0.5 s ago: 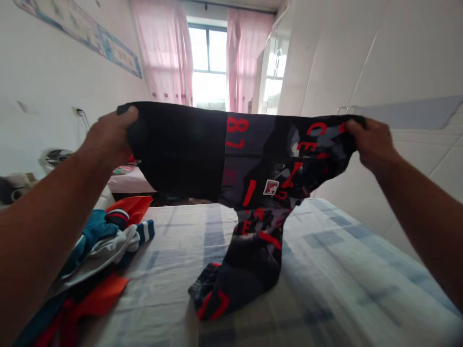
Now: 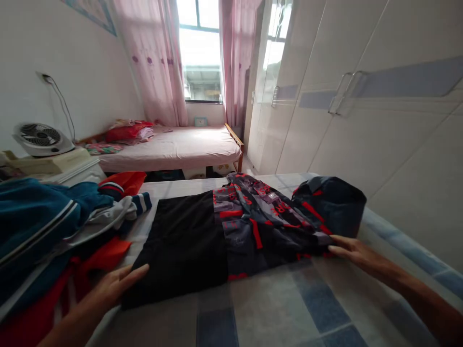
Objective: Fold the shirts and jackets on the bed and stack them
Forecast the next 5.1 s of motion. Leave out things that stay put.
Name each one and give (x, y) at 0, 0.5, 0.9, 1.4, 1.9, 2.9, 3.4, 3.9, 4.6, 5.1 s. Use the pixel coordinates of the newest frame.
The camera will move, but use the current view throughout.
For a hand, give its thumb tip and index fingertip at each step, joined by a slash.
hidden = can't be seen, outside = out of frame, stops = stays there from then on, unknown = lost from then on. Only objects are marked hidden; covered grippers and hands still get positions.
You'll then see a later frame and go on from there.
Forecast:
black hooded jacket with red lettering: (242, 231) (243, 236) (243, 240) (243, 243) (243, 243) (245, 236) (246, 246) (244, 239) (243, 244) (242, 239)
left hand: (155, 264)/(154, 274) (147, 265)/(149, 253) (138, 280)/(138, 253) (165, 278)/(168, 251) (207, 213)/(207, 209) (238, 158)/(238, 154) (172, 258)/(169, 241) (161, 248)/(159, 227) (168, 258)/(176, 243) (172, 202)/(173, 199)
right hand: (327, 244)/(318, 242) (330, 241)/(327, 243) (338, 247)/(338, 254) (289, 246)/(287, 228) (299, 245)/(292, 235) (301, 242)/(293, 234) (301, 242)/(295, 234) (302, 242)/(296, 238) (273, 245)/(265, 237) (267, 184)/(271, 183)

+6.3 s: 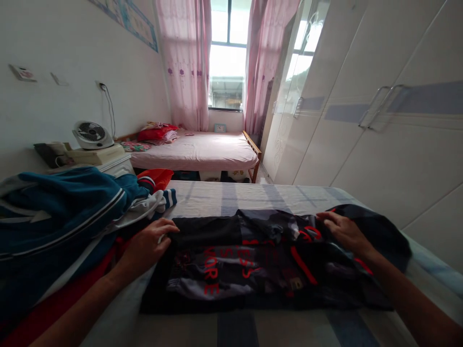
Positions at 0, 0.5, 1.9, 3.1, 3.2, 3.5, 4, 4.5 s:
left hand: (171, 236)/(182, 231) (210, 240)/(208, 225) (241, 214)/(242, 207) (277, 222)/(274, 221) (276, 207)/(267, 208) (223, 228)/(217, 231) (201, 219)/(201, 216) (202, 224)/(203, 213)
right hand: (323, 220)/(312, 216) (242, 213)/(241, 212) (329, 259)/(305, 237) (317, 251)/(307, 238) (315, 242)/(307, 237) (306, 223)/(304, 228) (296, 212)/(299, 221) (283, 210)/(281, 204)

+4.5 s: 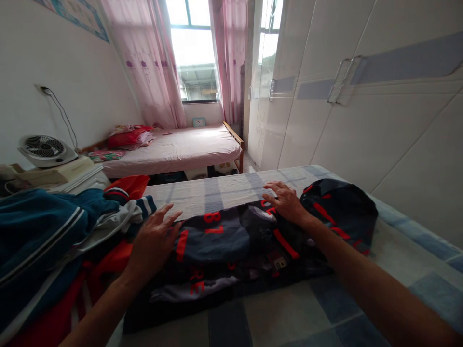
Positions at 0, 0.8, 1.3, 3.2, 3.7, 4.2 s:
black hooded jacket with red lettering: (250, 249) (251, 243) (255, 245) (249, 245) (249, 246) (185, 266)
left hand: (181, 228)/(183, 215) (193, 252)/(191, 234) (193, 252)/(190, 234) (287, 248)/(280, 225) (283, 241)/(279, 229) (180, 282)/(192, 266)
right hand: (263, 198)/(262, 192) (353, 195)/(370, 189) (375, 186)/(372, 176) (332, 217)/(326, 228) (321, 212)/(313, 219) (128, 264)/(141, 246)

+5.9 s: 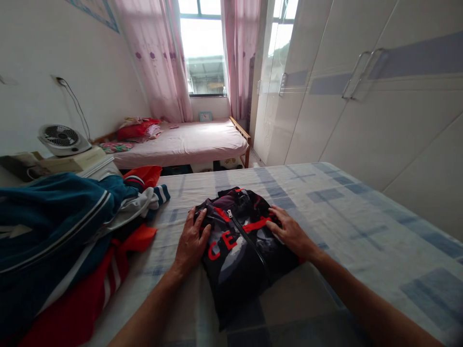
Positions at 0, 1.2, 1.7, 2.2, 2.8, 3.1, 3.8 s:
black hooded jacket with red lettering: (242, 246) (347, 166) (388, 187) (306, 200) stops
teal jacket with gray sleeves: (58, 220) (58, 220) (58, 220) (58, 220) (58, 220) (30, 245) (218, 264)
left hand: (208, 223)/(204, 209) (199, 222)/(197, 216) unknown
right hand: (266, 220)/(266, 210) (357, 175)/(345, 177) (377, 214)/(387, 219) unknown

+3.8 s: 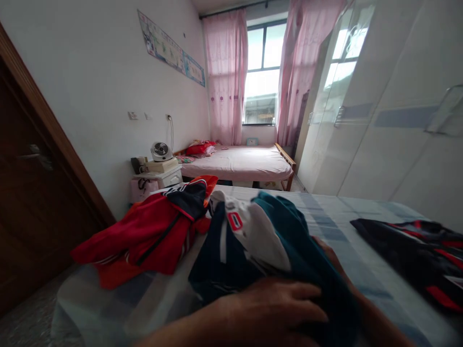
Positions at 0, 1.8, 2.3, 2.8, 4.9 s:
teal jacket with gray sleeves: (264, 255) (268, 224) (262, 225) (256, 226) (266, 271)

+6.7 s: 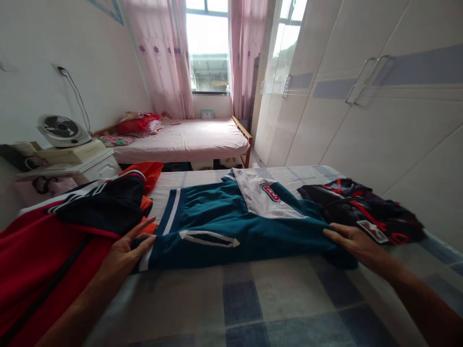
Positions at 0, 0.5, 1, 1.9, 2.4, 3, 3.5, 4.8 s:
teal jacket with gray sleeves: (235, 224) (234, 225) (234, 225) (234, 225) (235, 225) (244, 227) (245, 228) (235, 224)
left hand: (158, 233)/(154, 219) (193, 238)/(202, 224) (178, 202)/(172, 197) (212, 187)/(212, 190) (249, 168)/(246, 168) (216, 193)/(217, 196) (237, 199)/(236, 199) (152, 250)/(168, 240)
right hand: (322, 234)/(323, 241) (290, 226)/(284, 209) (275, 238)/(271, 221) (275, 239)/(270, 221) (275, 241)/(270, 221) (276, 238)/(271, 222) (276, 239)/(272, 224) (300, 231)/(297, 233)

